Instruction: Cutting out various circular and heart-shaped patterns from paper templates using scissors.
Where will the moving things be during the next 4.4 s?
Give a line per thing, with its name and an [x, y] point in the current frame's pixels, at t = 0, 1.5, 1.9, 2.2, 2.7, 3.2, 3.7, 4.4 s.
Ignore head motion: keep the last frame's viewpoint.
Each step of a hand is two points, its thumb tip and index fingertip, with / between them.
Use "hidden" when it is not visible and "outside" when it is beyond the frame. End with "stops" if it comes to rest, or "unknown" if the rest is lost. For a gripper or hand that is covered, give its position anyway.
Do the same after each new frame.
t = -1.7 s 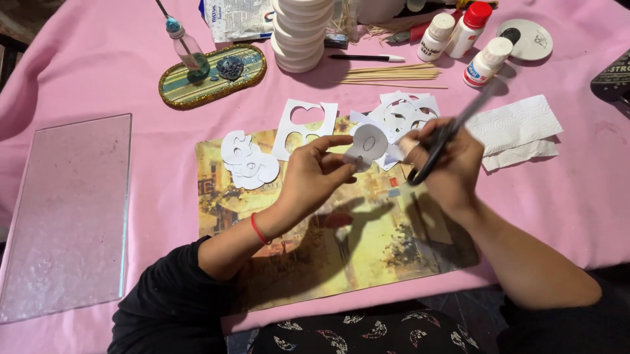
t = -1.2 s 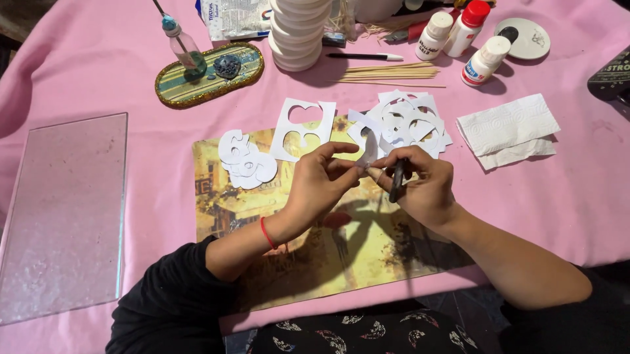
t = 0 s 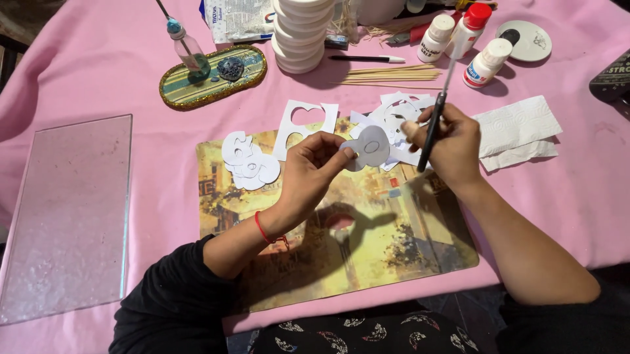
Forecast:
black-handled scissors: [436, 115] [430, 163] [399, 174] [395, 179] [393, 181] [391, 182] [415, 144] [405, 176]
white paper figure-eight cutout: [366, 148] [366, 166] [313, 149] [312, 155] [311, 158] [309, 158] [368, 176] [334, 138]
left hand: [355, 151]/[353, 146] [362, 170]/[363, 161] [315, 149]/[316, 143] [315, 157]/[322, 154] [314, 157]/[320, 158] [312, 155]/[315, 154] [365, 182]/[372, 166] [328, 135]/[329, 123]
right hand: [404, 127]/[418, 119] [374, 173]/[388, 163] [400, 208]/[391, 185] [402, 213]/[393, 190] [398, 212]/[393, 190] [396, 208]/[391, 186] [386, 174]/[381, 157] [383, 218]/[382, 191]

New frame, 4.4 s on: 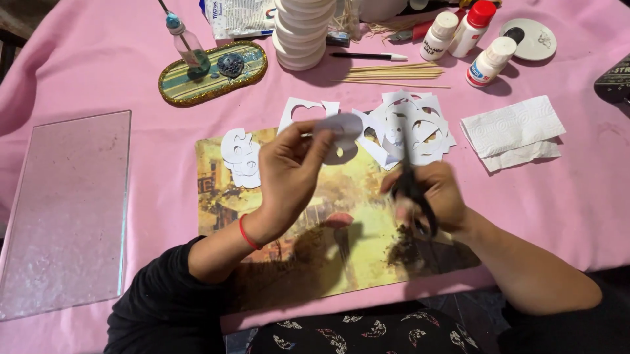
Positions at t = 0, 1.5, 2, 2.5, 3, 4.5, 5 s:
black-handled scissors: [408, 175] [379, 185] [382, 189] [380, 192] [377, 192] [381, 196] [381, 196]
white paper figure-eight cutout: [338, 137] [320, 124] [320, 128] [328, 137] [331, 139] [328, 155] [321, 164]
left hand: [331, 133]/[332, 122] [323, 124]/[321, 118] [320, 129]/[317, 114] [327, 136]/[327, 123] [321, 131]/[327, 129] [315, 142]/[325, 137] [315, 147]/[324, 153]
right hand: [385, 217]/[384, 190] [389, 212]/[376, 222] [393, 217]/[377, 225] [389, 226]/[375, 224] [373, 226]/[368, 214] [383, 231]/[382, 222] [385, 234]/[388, 224]

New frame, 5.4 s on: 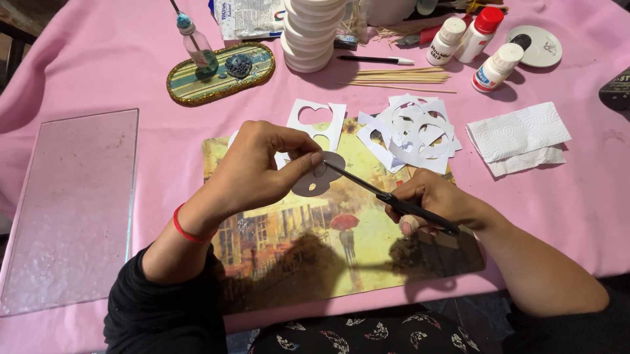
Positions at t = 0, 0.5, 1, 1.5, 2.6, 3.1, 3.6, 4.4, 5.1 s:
black-handled scissors: [388, 198] [395, 188] [397, 183] [396, 184] [397, 187] [395, 190] [396, 192] [395, 184] [396, 189]
white paper figure-eight cutout: [319, 173] [329, 147] [333, 126] [329, 130] [326, 141] [323, 145] [322, 151] [335, 127] [333, 132]
left hand: [321, 152]/[327, 163] [342, 178]/[341, 131] [342, 129]/[340, 123] [336, 130]/[332, 126] [333, 139]/[333, 142] [328, 145]/[326, 149] [331, 158]/[329, 148] [350, 142]/[344, 138] [348, 149]/[342, 148]

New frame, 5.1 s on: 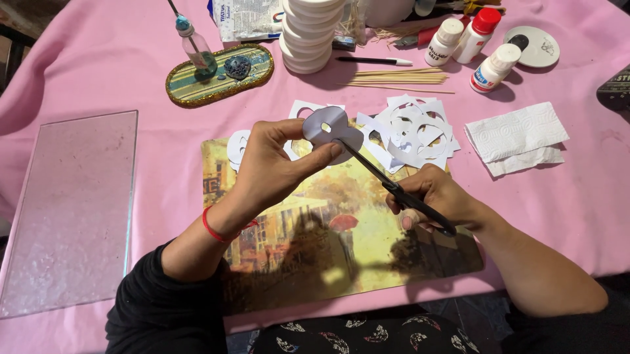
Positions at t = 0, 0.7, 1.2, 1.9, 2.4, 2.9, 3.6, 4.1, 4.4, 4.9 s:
white paper figure-eight cutout: [332, 133] [335, 137] [336, 138] [336, 139] [334, 141] [335, 165] [348, 131] [345, 151] stops
left hand: [346, 149]/[340, 149] [342, 154]/[338, 152] [331, 150]/[326, 151] [331, 152]/[326, 150] [331, 154]/[327, 153] [329, 177]/[329, 173] [346, 143]/[343, 144] [343, 152]/[341, 155] stops
right hand: [396, 226]/[400, 215] [394, 224]/[398, 211] [394, 224]/[398, 212] [395, 223]/[399, 211] [401, 226]/[403, 215] [407, 234]/[410, 220] [413, 228]/[406, 215] [415, 229]/[410, 218] [411, 226]/[407, 216] [410, 227]/[406, 218]

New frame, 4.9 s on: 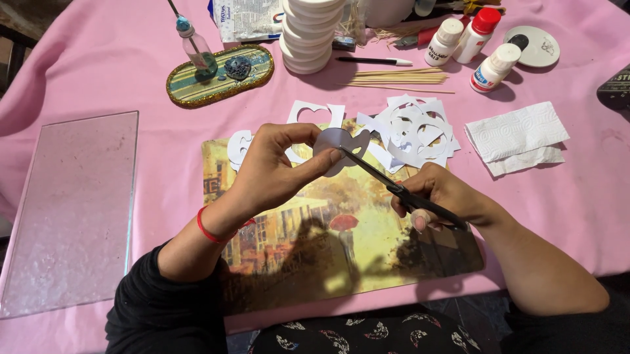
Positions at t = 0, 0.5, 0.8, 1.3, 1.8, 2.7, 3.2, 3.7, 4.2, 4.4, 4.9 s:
black-handled scissors: [399, 190] [399, 190] [400, 188] [398, 190] [397, 190] [400, 187] [399, 188] [398, 191] [395, 192] [395, 193] [417, 146]
white paper figure-eight cutout: [341, 150] [340, 150] [343, 144] [338, 149] [338, 157] [341, 148] [338, 151] [333, 155] [329, 159] [332, 161] [344, 124]
left hand: [339, 151]/[339, 156] [338, 156]/[336, 159] [344, 151]/[339, 154] [341, 154]/[337, 158] [341, 158]/[336, 155] [336, 147]/[340, 148] [330, 137]/[336, 144] [332, 142]/[336, 149] [328, 153]/[330, 158] [331, 154]/[333, 160] [333, 132]/[331, 120]
right hand: [409, 226]/[405, 217] [412, 228]/[405, 213] [407, 224]/[405, 214] [401, 223]/[406, 210] [401, 223]/[406, 208] [402, 222]/[404, 210] [405, 228]/[407, 216] [402, 225]/[405, 212] [407, 222]/[399, 210] [400, 224]/[403, 208] [385, 179]/[387, 156]

